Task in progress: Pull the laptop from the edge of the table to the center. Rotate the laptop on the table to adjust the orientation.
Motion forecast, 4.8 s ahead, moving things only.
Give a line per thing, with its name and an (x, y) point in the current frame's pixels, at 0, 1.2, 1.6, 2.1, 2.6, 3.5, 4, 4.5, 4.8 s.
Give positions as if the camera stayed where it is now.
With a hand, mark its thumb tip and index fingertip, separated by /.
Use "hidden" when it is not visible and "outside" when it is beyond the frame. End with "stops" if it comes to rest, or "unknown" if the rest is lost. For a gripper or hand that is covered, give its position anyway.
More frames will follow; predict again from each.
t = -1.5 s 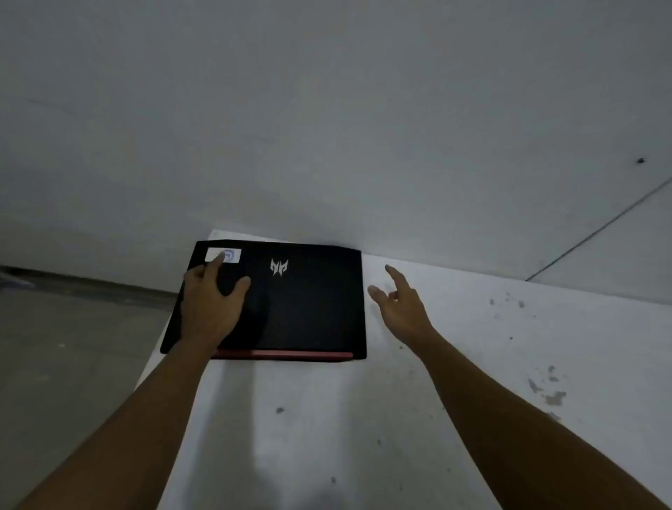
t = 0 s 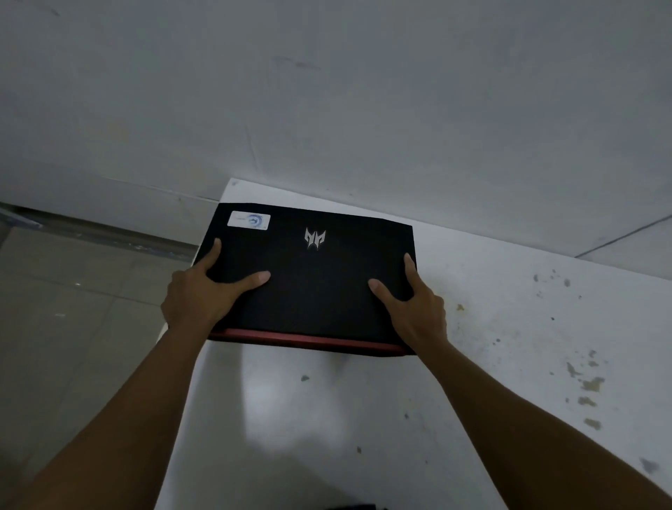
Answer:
black laptop with red trim: (309, 279) (470, 472) outside outside outside outside (454, 506) (443, 473) (443, 464)
left hand: (271, 270)/(219, 239) (436, 486)/(364, 405) outside/(366, 461) outside/(367, 465) outside/(372, 460) outside/(362, 471) (405, 494)/(352, 421) outside/(388, 448) (440, 483)/(400, 416)
right hand: (375, 280)/(412, 255) (554, 491)/(595, 447) outside/(591, 495) outside/(581, 493) outside/(574, 480) outside/(579, 502) outside (521, 471)/(543, 428) (526, 483)/(555, 451)

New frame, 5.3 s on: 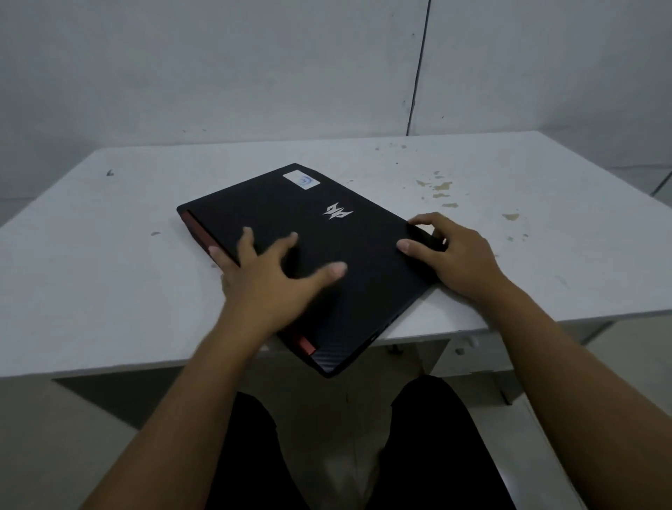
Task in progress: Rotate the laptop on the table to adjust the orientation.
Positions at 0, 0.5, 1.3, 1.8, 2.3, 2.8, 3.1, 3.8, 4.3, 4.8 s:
black laptop with red trim: (307, 247) (309, 244) (309, 241) (299, 241) (290, 241) (293, 243) (302, 244) (304, 234) (314, 239) (317, 250)
left hand: (342, 263)/(296, 231) (375, 349)/(340, 259) (369, 303)/(309, 265) (282, 270)/(263, 248) (260, 257)/(199, 239) (298, 257)/(253, 246) (305, 253)/(264, 244) (354, 295)/(268, 242) (325, 319)/(268, 243) (282, 335)/(219, 240)
right hand: (404, 236)/(411, 225) (404, 236)/(410, 216) (378, 243)/(397, 219) (352, 261)/(385, 234) (361, 220)/(377, 212) (344, 196)/(368, 178) (360, 201)/(387, 185) (366, 204)/(387, 188) (379, 218)/(410, 200) (393, 239)/(406, 220)

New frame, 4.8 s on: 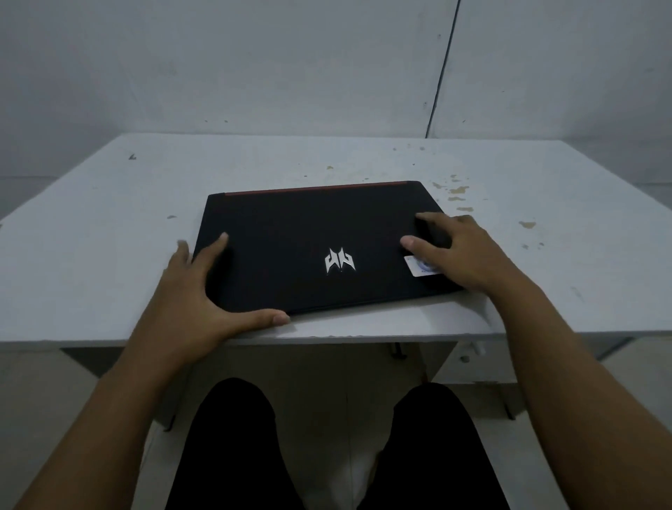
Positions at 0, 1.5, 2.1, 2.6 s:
black laptop with red trim: (328, 242) (321, 259) stops
left hand: (287, 322)/(232, 225) (246, 350)/(225, 246) (242, 351)/(223, 252) (242, 351)/(222, 254)
right hand: (404, 237)/(419, 219) (400, 350)/(425, 261) (407, 353)/(427, 266) (406, 353)/(426, 264)

